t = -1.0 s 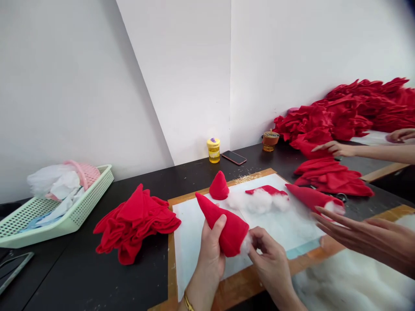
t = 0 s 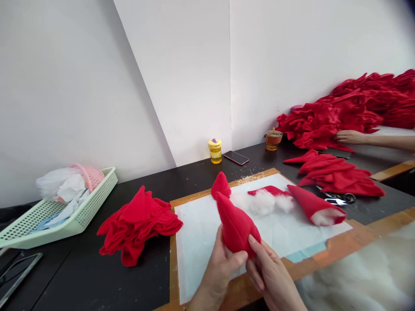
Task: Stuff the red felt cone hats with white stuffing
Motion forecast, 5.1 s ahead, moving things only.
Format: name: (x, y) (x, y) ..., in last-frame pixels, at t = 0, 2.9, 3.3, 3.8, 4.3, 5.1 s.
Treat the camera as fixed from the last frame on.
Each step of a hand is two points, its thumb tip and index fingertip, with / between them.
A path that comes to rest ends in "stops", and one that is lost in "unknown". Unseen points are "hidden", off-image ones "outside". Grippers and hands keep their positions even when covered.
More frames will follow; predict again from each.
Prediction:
red felt cone hat with white stuffing: (237, 227) (230, 264) (222, 253) (203, 235) (209, 236) (211, 245)
left hand: (244, 243)/(234, 222) (230, 249)/(237, 251) (221, 241)/(215, 226) (200, 232)/(204, 222) (205, 244)/(204, 220) (215, 234)/(200, 222)
right hand: (248, 236)/(247, 259) (232, 252)/(220, 271) (230, 288)/(223, 283) (225, 260)/(217, 254) (229, 248)/(227, 245) (224, 266)/(211, 274)

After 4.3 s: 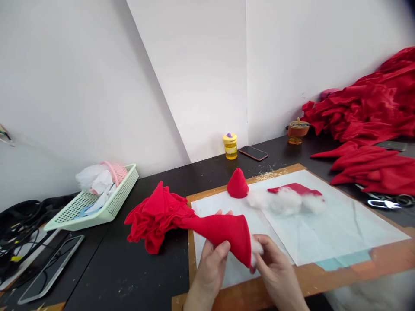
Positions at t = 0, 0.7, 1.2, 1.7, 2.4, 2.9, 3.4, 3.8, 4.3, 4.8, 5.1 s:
red felt cone hat with white stuffing: (227, 233) (230, 242) (225, 244) (237, 246) (239, 244) (217, 231) (239, 251) (240, 230) (239, 225) (244, 224) (239, 226)
left hand: (223, 241)/(222, 217) (234, 232)/(216, 218) (203, 228)/(220, 220) (224, 230)/(230, 228) (232, 238)/(228, 227) (227, 228)/(215, 221) (238, 237)/(239, 234) (236, 231)/(231, 215) (239, 238)/(235, 219) (237, 249)/(238, 231) (232, 249)/(231, 238)
right hand: (249, 247)/(246, 244) (244, 265)/(230, 271) (253, 269)/(240, 258) (245, 262)/(236, 270) (243, 252)/(240, 265) (266, 262)/(255, 242) (241, 225)/(229, 198) (239, 210)/(236, 203) (247, 242)/(247, 226) (249, 240)/(254, 236) (251, 248)/(250, 241)

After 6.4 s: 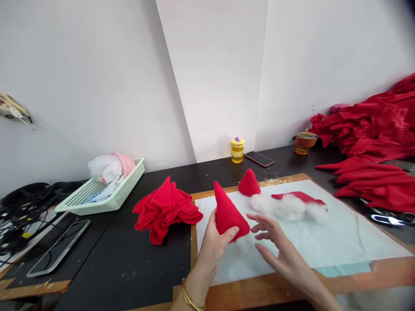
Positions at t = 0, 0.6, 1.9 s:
red felt cone hat with white stuffing: (228, 215) (239, 224) (220, 203)
left hand: (237, 224)/(224, 206) (235, 244)/(216, 206) (210, 182)/(222, 186)
right hand: (257, 238)/(253, 217) (240, 230)/(239, 206) (278, 249)/(269, 236)

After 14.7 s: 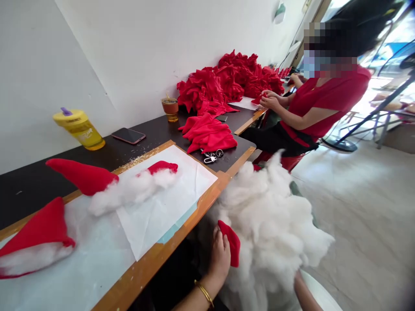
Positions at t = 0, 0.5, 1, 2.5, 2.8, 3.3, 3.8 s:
stuffed red felt cone hat: (88, 176) (88, 176) (88, 176) (86, 175) (75, 144) (22, 157) (22, 157)
empty red felt cone hat: (231, 242) (216, 306) outside outside outside outside outside
wad of white stuffing: (117, 195) (117, 195) (117, 195) (117, 195) (117, 195) (100, 203) (99, 236)
left hand: (225, 236)/(224, 228) (202, 276)/(207, 275) outside/(98, 284) (93, 168)/(91, 164) (88, 152)/(84, 147) outside outside

